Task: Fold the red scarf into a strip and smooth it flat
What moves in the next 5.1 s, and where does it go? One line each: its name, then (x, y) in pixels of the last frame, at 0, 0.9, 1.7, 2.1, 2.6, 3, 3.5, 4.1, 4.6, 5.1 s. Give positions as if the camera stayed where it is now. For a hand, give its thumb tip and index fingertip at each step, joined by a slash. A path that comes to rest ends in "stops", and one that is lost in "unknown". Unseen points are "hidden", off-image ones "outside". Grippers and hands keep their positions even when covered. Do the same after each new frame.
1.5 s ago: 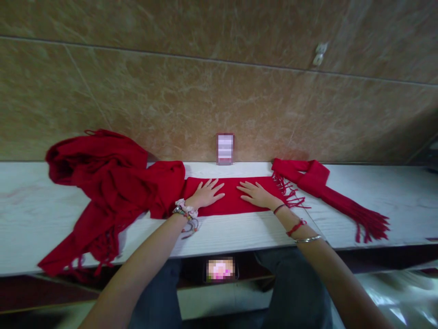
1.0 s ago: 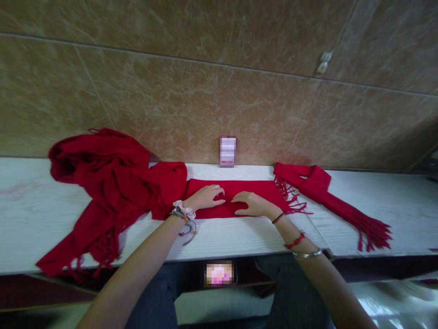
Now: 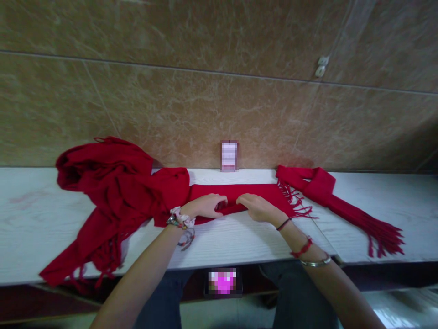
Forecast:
left hand: (223, 215)/(226, 208) (223, 202)/(225, 202) (220, 198)/(225, 198) (220, 199)/(224, 198) (215, 203)/(222, 203) (221, 213)/(220, 213) (220, 221)/(220, 216) (221, 218)/(221, 215) stops
right hand: (249, 207)/(235, 205) (243, 206)/(242, 208) (247, 199)/(241, 196) (247, 200)/(242, 198) (250, 203)/(244, 203) (253, 214)/(250, 216) (249, 217)/(248, 213) (249, 213)/(248, 212) stops

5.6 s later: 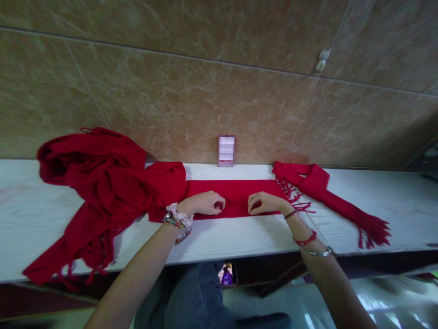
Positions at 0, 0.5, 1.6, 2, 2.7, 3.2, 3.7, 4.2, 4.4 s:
left hand: (221, 213)/(221, 212) (223, 213)/(224, 213) (222, 213)/(224, 213) (223, 213)/(225, 213) (225, 204)/(225, 207) (222, 218)/(224, 217) (223, 219)/(224, 217) (225, 215)/(226, 205) (225, 218)/(228, 194)
right hand: (250, 214)/(250, 215) (249, 212)/(249, 213) (248, 209)/(247, 211) (249, 208)/(248, 210) (247, 212)/(244, 209) (249, 215)/(248, 217) (247, 210)/(246, 211) (249, 218)/(243, 204) (249, 219)/(243, 203)

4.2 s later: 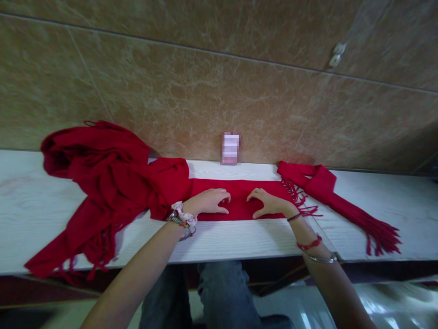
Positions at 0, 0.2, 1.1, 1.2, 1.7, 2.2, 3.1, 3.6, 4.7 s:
left hand: (228, 214)/(228, 204) (228, 217)/(231, 193) unknown
right hand: (252, 218)/(246, 203) (252, 219)/(246, 203) (250, 213)/(247, 189) (251, 213)/(248, 189) (251, 212)/(247, 190) (250, 212)/(246, 190) (249, 212)/(244, 191) (249, 209)/(245, 190) (264, 188)/(264, 180)

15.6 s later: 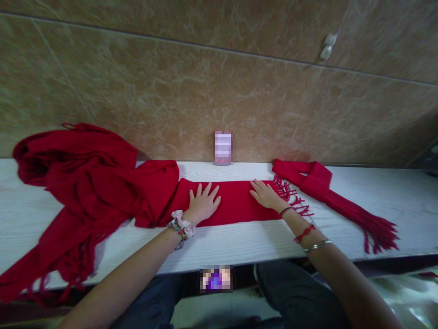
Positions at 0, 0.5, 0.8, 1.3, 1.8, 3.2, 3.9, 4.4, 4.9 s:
left hand: (219, 198)/(218, 187) (216, 192)/(215, 183) (216, 193)/(214, 184) (220, 199)/(216, 188) (215, 217)/(216, 207) (206, 220)/(211, 217) (195, 222)/(203, 225) (192, 226)/(199, 230) (192, 231)/(197, 234)
right hand: (251, 193)/(250, 184) (224, 191)/(222, 181) (258, 187)/(255, 180) (239, 204)/(235, 192) (244, 215)/(237, 206) (238, 218)/(232, 221) (241, 224)/(236, 226) (244, 225)/(241, 231) (246, 225)/(241, 232)

